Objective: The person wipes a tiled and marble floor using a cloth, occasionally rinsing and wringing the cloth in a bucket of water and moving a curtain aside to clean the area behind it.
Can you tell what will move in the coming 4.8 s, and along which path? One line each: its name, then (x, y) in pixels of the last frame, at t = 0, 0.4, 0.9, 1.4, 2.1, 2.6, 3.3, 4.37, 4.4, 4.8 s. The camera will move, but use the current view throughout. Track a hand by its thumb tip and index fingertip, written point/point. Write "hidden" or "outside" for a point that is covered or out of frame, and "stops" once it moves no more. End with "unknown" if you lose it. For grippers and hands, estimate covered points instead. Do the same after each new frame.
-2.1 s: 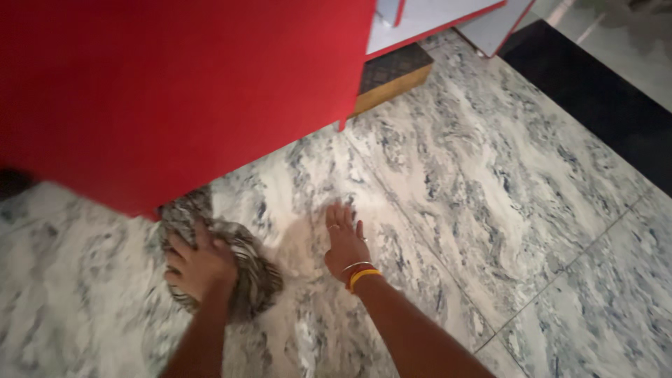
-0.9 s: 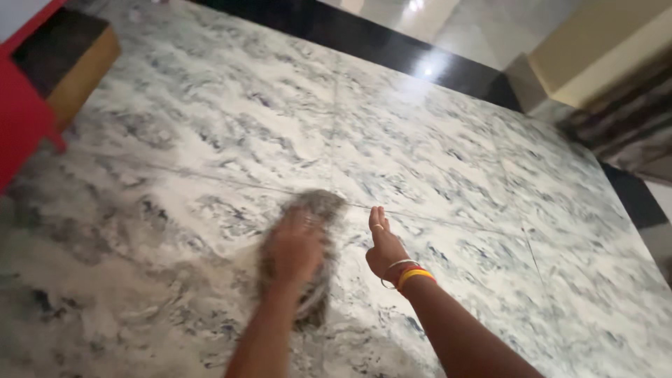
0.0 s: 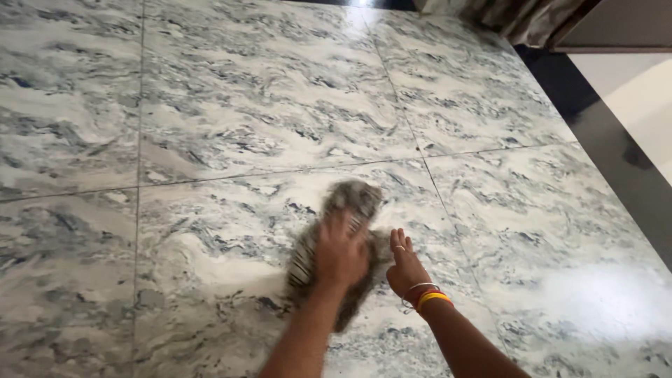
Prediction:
striped cleaning cloth: (338, 252) (201, 270) outside (5, 315) outside outside outside outside outside outside
left hand: (367, 243)/(366, 218) (215, 254)/(209, 225) (20, 351)/outside (10, 276)/outside outside outside outside outside outside outside
right hand: (398, 270)/(395, 230) (296, 253)/(273, 213) (188, 282)/(156, 244) (153, 297)/(120, 252) outside outside outside outside/(225, 366) outside/(222, 363) outside/(219, 333)

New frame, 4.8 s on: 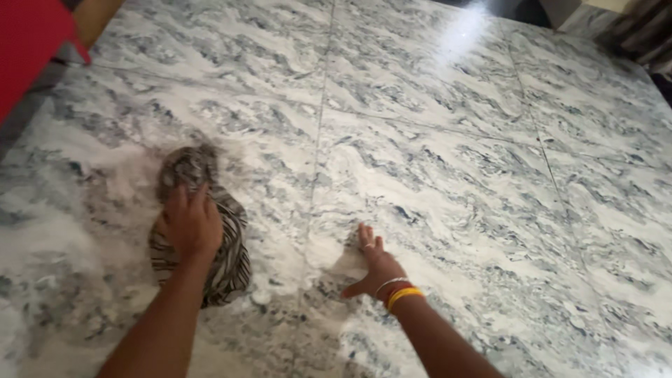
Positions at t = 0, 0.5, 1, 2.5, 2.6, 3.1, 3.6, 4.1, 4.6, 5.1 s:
striped cleaning cloth: (200, 229) (352, 267) outside outside outside outside outside outside outside outside
left hand: (211, 198)/(203, 182) (374, 251)/(374, 230) (162, 365)/(149, 344) outside outside outside outside outside outside outside/(361, 376)
right hand: (345, 299)/(363, 224) (372, 279)/(385, 227) (329, 335)/(321, 276) outside outside outside outside outside/(201, 361) outside/(309, 354) outside

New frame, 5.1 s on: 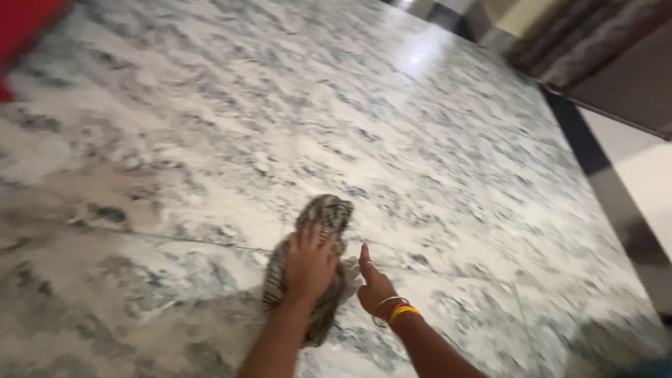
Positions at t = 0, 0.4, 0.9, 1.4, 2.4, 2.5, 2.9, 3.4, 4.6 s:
striped cleaning cloth: (309, 268) (286, 252) (267, 244) (284, 245) (313, 110) (312, 107) (319, 87) (393, 116) (464, 182)
left hand: (331, 253)/(332, 231) (298, 223)/(285, 206) (278, 237)/(259, 215) (306, 228)/(281, 209) (328, 102)/(316, 80) (327, 98)/(312, 72) (335, 83)/(321, 57) (401, 111)/(399, 96) (486, 184)/(490, 175)
right hand: (365, 285)/(366, 243) (414, 257)/(409, 214) (394, 223)/(383, 190) (364, 229)/(359, 208) (382, 120)/(386, 103) (383, 121)/(386, 102) (385, 117)/(389, 98) (430, 121)/(437, 106) (495, 171)/(503, 162)

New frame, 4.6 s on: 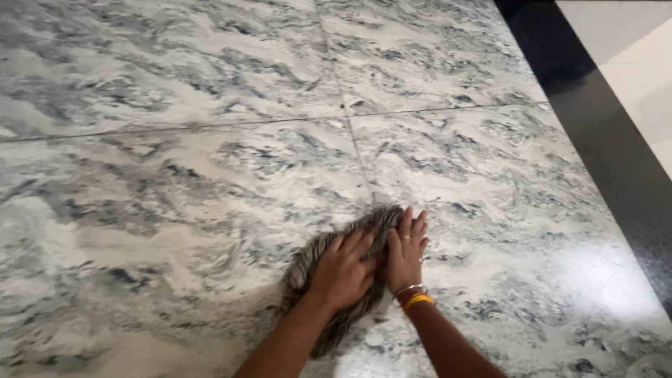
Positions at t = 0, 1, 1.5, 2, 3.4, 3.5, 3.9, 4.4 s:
striped cleaning cloth: (339, 275) (52, 365) (48, 357) (57, 351) (379, 340) (366, 329) (128, 352) outside
left hand: (371, 275)/(377, 255) (49, 325)/(12, 310) (47, 323)/(8, 309) (53, 319)/(14, 306) (414, 358)/(421, 328) (391, 331)/(402, 307) (140, 321)/(127, 302) outside
right hand: (390, 235)/(406, 210) (160, 323)/(170, 272) (159, 320)/(167, 271) (164, 320)/(174, 271) (415, 313)/(419, 292) (401, 308)/(402, 287) (239, 355)/(235, 317) outside

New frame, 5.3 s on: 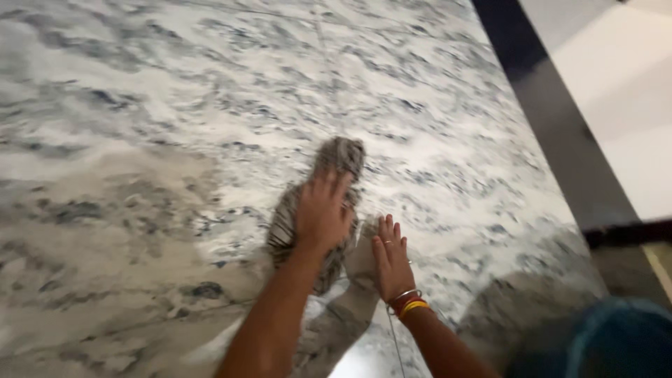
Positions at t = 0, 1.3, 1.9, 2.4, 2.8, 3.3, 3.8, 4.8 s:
striped cleaning cloth: (317, 217) (333, 242) (346, 281) (335, 282) (328, 290) outside (170, 312) (330, 253)
left hand: (349, 209)/(346, 172) (362, 262)/(381, 222) (362, 240)/(368, 240) (365, 264)/(369, 226) (355, 285)/(362, 244) outside (194, 286)/(185, 250) (358, 227)/(315, 206)
right hand: (375, 244)/(378, 219) (404, 248)/(404, 240) (443, 278)/(414, 260) (432, 265)/(407, 254) (376, 240)/(370, 228) (282, 246)/(272, 228) (211, 269)/(203, 241) (395, 210)/(394, 191)

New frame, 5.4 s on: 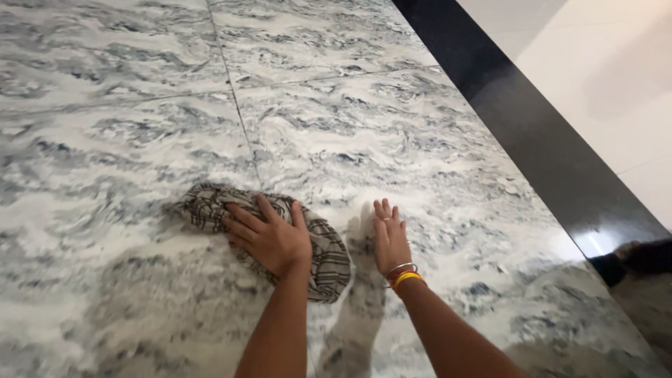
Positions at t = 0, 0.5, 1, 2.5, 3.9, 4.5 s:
striped cleaning cloth: (271, 237) (259, 148) (295, 109) (467, 151) (548, 291) (419, 144)
left hand: (295, 202)/(256, 195) (281, 120)/(246, 113) (325, 97)/(302, 77) (487, 167)/(501, 159) (578, 327)/(599, 315) (446, 140)/(436, 124)
right hand: (378, 222)/(378, 202) (367, 162)/(380, 140) (366, 152)/(383, 126) (494, 161)/(526, 152) (629, 315)/(622, 315) (460, 174)/(474, 169)

